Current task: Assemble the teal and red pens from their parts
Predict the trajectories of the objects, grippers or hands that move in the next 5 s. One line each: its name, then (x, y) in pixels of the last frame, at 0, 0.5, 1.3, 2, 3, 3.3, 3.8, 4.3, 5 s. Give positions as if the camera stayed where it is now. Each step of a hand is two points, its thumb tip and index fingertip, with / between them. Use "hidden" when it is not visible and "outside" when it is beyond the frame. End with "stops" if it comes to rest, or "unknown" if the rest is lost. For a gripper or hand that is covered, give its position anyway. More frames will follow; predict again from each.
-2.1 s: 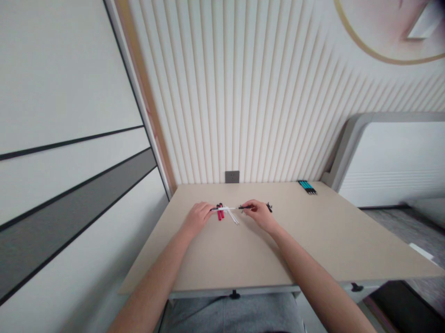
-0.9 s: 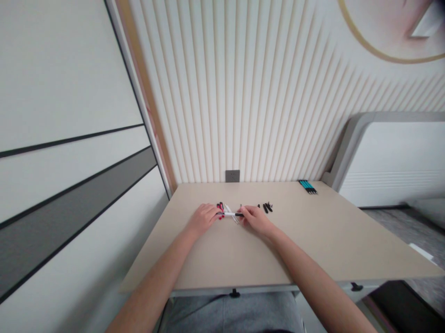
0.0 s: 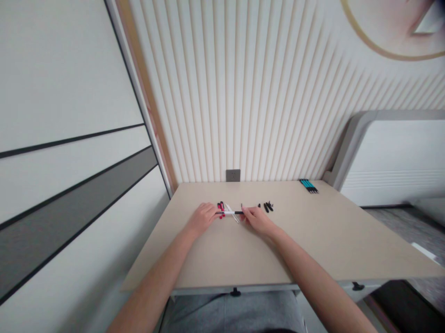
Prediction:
small pen tip: hidden hidden hidden hidden (279, 204) (256, 211) (250, 214) hidden hidden
right hand: (241, 210)/(241, 220) (242, 210)/(242, 219) (266, 197)/(264, 198) (276, 204)/(274, 205) (274, 203)/(273, 204) (256, 211)/(255, 211) (251, 215)/(250, 215) (251, 214)/(250, 220) (251, 216)/(250, 220)

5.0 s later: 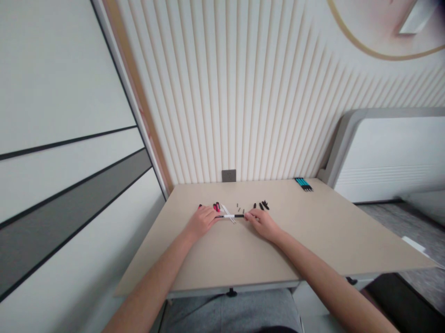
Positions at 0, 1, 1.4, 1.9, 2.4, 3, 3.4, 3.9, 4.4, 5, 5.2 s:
white and black pen: (229, 216) (231, 218) (233, 215) (233, 217) (234, 215) (234, 214) (234, 215) (231, 217) (231, 214) (295, 186) (297, 185)
left hand: (220, 219)/(221, 217) (221, 221)/(221, 218) (218, 217)/(213, 220) (220, 218)/(214, 221) (220, 217)/(213, 220) (218, 216)/(216, 212) (216, 214)/(218, 211) (215, 214)/(217, 210) (215, 213)/(217, 205) (211, 211)/(215, 207) (212, 211)/(215, 207)
right hand: (246, 216)/(245, 221) (244, 220)/(241, 219) (245, 218)/(242, 216) (245, 219)/(242, 218) (244, 217)/(242, 215) (245, 216)/(243, 215) (247, 220)/(242, 218) (244, 226)/(240, 224) (246, 221)/(242, 220) (299, 192)/(300, 194) (301, 191)/(302, 192)

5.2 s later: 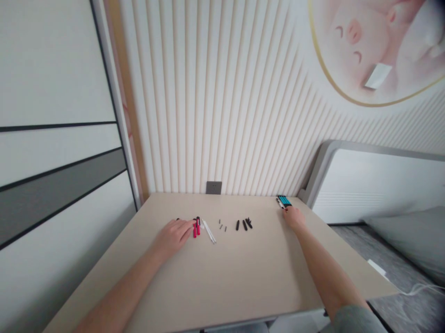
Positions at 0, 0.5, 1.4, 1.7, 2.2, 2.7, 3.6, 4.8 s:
red pen barrel: hidden hidden hidden hidden (175, 230) (179, 226) (189, 224) (192, 229)
left hand: (191, 229)/(196, 224) (192, 229)/(196, 225) (185, 230)/(188, 216) (183, 230)/(184, 214) (178, 230)/(180, 226) (178, 227)/(184, 220) (186, 224)/(181, 219) (189, 229)/(188, 226)
right hand: (284, 210)/(286, 212) (283, 207)/(284, 209) (234, 224)/(227, 210) (234, 233)/(228, 222) (245, 225)/(242, 220) (247, 225)/(244, 222) (202, 230)/(202, 231) (175, 290)/(174, 291)

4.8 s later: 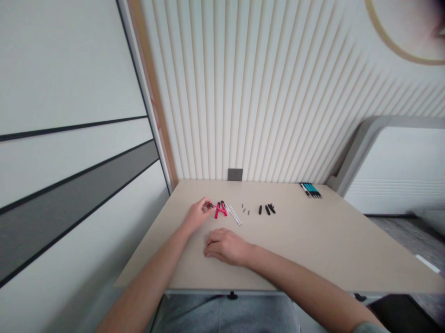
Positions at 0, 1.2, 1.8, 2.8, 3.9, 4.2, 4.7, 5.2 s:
red pen barrel: (218, 208) (234, 210) (231, 213) (222, 201) (234, 211) (242, 206) (249, 203) (234, 216)
left hand: (215, 208)/(213, 205) (225, 216)/(229, 212) (224, 217)/(229, 213) (219, 207)/(221, 205) (225, 215)/(229, 211) (216, 212)/(217, 209) (221, 229)/(219, 229) (227, 218)/(231, 213)
right hand: (208, 254)/(206, 255) (244, 210)/(242, 208) (241, 212)/(239, 211) (234, 226)/(233, 225) (243, 211)/(239, 211) (250, 205)/(247, 204) (256, 201)/(254, 201) (241, 216)/(239, 217)

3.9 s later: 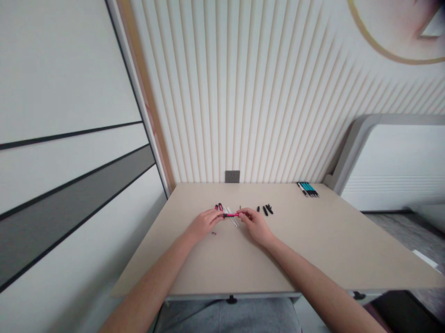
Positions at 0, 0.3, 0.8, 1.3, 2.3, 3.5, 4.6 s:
red pen barrel: (232, 215) (240, 208) (246, 206) (231, 220) (228, 210) (231, 212) (235, 212)
left hand: (223, 219)/(226, 215) (213, 216)/(214, 213) (219, 233)/(216, 234) (225, 222)/(228, 216) (217, 211)/(219, 210) (217, 205)/(215, 210) (226, 219)/(228, 217)
right hand: (240, 214)/(236, 214) (247, 207)/(244, 207) (253, 204)/(251, 203) (238, 219)/(237, 220) (241, 215)/(237, 211) (242, 214)/(237, 214) (244, 210)/(240, 205)

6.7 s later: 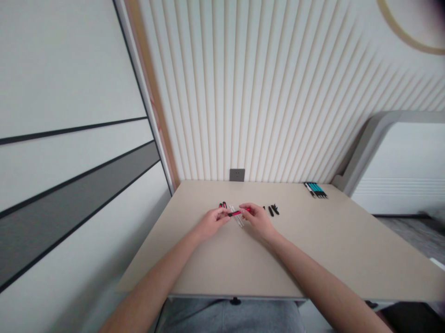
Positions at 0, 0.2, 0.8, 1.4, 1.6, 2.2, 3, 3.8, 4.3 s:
red pen barrel: (237, 212) (238, 212) (237, 215) (236, 215) (237, 214) (239, 212) (237, 214) (239, 215) (221, 201)
left hand: (231, 218)/(233, 215) (233, 219)/(234, 211) (218, 206)/(218, 203) (218, 202)/(222, 209) (216, 201)/(221, 205) (226, 210)/(224, 205) (230, 218)/(233, 214) (230, 223)/(235, 218) (216, 208)/(218, 207)

